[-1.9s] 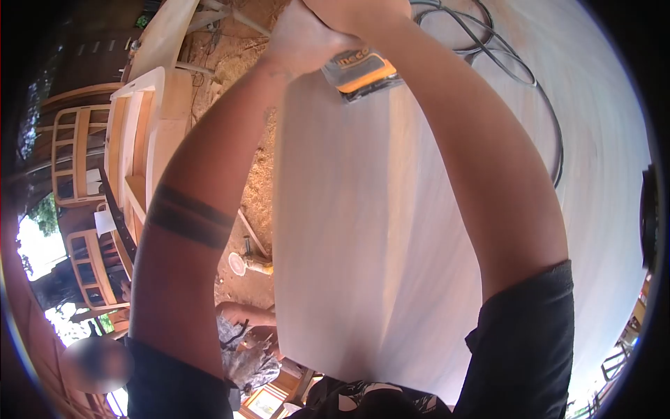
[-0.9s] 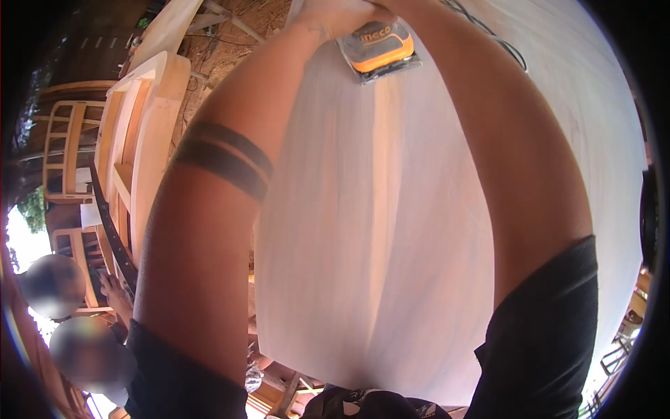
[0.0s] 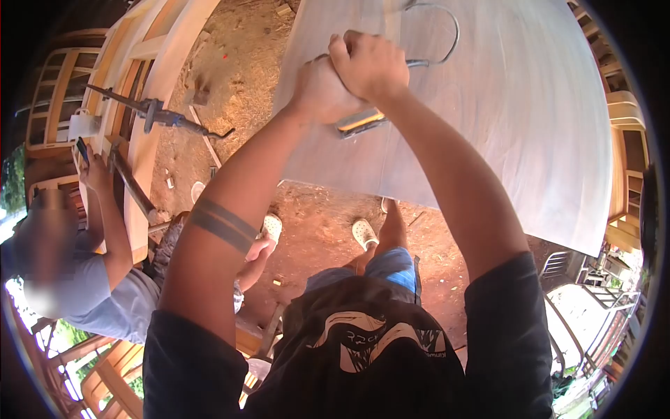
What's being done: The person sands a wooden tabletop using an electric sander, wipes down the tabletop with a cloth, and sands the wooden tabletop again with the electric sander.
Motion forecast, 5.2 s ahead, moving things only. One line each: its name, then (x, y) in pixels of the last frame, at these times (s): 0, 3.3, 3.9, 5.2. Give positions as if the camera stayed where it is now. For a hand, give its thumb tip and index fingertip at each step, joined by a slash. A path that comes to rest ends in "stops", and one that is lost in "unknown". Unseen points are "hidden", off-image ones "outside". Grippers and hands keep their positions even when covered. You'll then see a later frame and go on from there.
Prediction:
orange and grey corded electric sander: (354, 97) outside outside (523, 161)
left hand: (377, 97)/(356, 74) outside outside (544, 161)/(532, 138)
right hand: (333, 40)/(347, 54) outside outside (529, 109)/(520, 119)

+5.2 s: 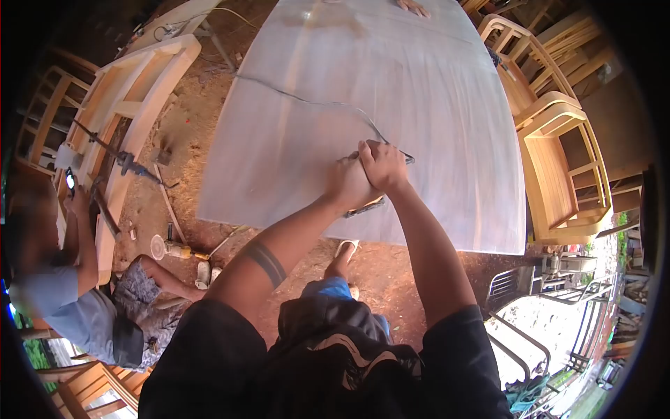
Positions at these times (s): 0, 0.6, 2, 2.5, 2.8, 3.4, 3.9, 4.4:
orange and grey corded electric sander: (366, 184) (359, 66) (379, 43) (384, 83) (383, 133) (382, 236) (407, 204) (415, 230)
left hand: (385, 180)/(371, 165) (374, 59)/(363, 55) (392, 26)/(385, 20) (397, 75)/(386, 69) (398, 130)/(384, 117) (396, 232)/(384, 212) (406, 190)/(399, 196) (424, 233)/(425, 201)
right hand: (362, 144)/(367, 155) (358, 34)/(360, 41) (384, 10)/(390, 12) (387, 53)/(391, 53) (385, 89)/(386, 97) (378, 195)/(381, 199) (404, 221)/(420, 199) (410, 241)/(436, 182)

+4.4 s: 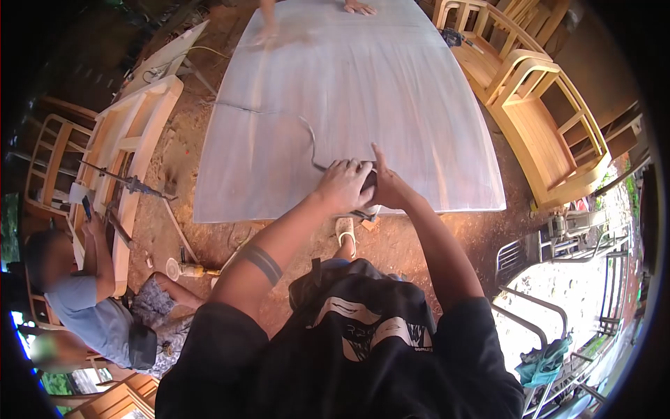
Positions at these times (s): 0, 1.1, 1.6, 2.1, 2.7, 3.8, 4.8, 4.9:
orange and grey corded electric sander: (363, 191) (352, 61) (357, 49) (361, 40) (387, 71) (431, 174) (396, 42) (396, 39)
left hand: (371, 190)/(367, 162) (366, 63)/(364, 58) unknown
right hand: (362, 202)/(374, 144) (352, 45)/(346, 48) unknown

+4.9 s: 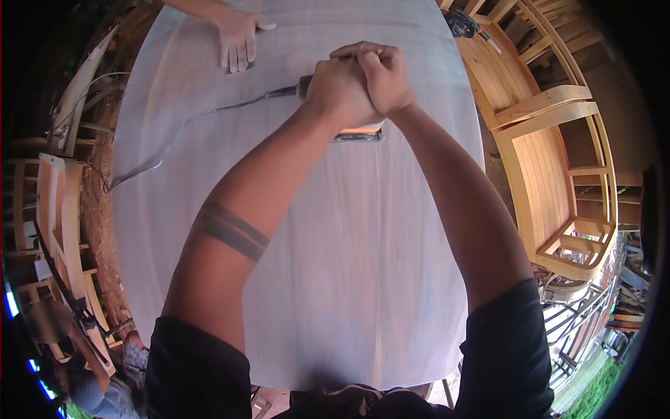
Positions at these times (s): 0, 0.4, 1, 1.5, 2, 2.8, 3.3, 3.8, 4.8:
orange and grey corded electric sander: (353, 105) (365, 70) (411, 230) (383, 401) outside (448, 208) (432, 69) (440, 57) (465, 317)
left hand: (376, 96)/(371, 80) (390, 61)/(384, 45) (432, 228)/(428, 207) (403, 393)/(400, 383) (415, 411)/(420, 406) (467, 204)/(465, 182) (469, 51)/(455, 33) (476, 47)/(470, 28) (480, 310)/(481, 294)
right hand: (361, 55)/(334, 58) (373, 18)/(352, 21) (432, 195)/(405, 185) (400, 403)/(384, 399) outside (474, 173)/(449, 164) (443, 15)/(431, 17) (453, 0)/(446, 5) (488, 300)/(474, 293)

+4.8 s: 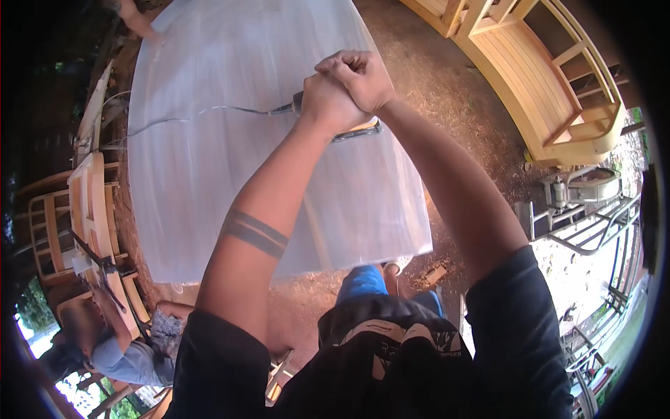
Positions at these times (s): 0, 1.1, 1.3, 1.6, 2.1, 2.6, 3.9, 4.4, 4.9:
orange and grey corded electric sander: (345, 108) (408, 189) (383, 107) (344, 24) outside outside (324, 278) (276, 240) (254, 60)
left hand: (369, 102)/(356, 85) (444, 187)/(441, 166) (413, 104)/(407, 87) (364, 17)/(358, 13) outside outside (363, 271)/(350, 254) (309, 228)/(297, 216) (271, 53)/(271, 45)
right hand: (331, 65)/(321, 70) (420, 160)/(402, 154) (384, 71)/(370, 72) outside outside outside (318, 272)/(311, 265) (266, 227)/(259, 222) (248, 31)/(241, 38)

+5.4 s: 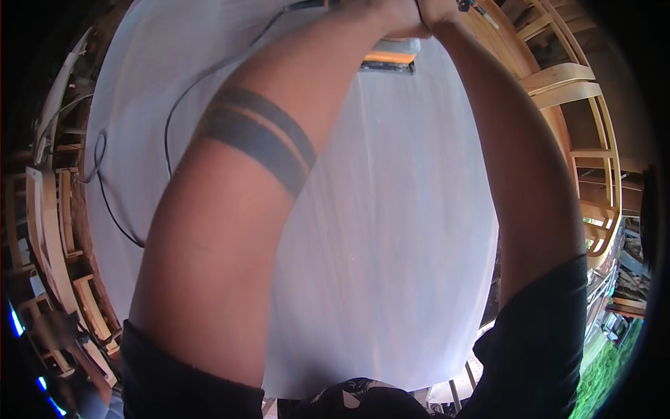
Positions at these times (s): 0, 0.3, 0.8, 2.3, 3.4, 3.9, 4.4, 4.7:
orange and grey corded electric sander: (385, 42) (359, 32) (362, 203) outside (281, 44) (245, 113) (281, 337) (291, 409)
left hand: (428, 14)/outside (403, 0)/outside (403, 188)/(389, 154) (353, 414)/(347, 411) (305, 3)/outside (260, 66)/(251, 46) (307, 329)/(296, 311) (313, 407)/(307, 400)
right hand: outside outside (390, 131)/(350, 127) outside outside (237, 16)/(236, 26) (276, 337)/(249, 316) (295, 416)/(277, 406)

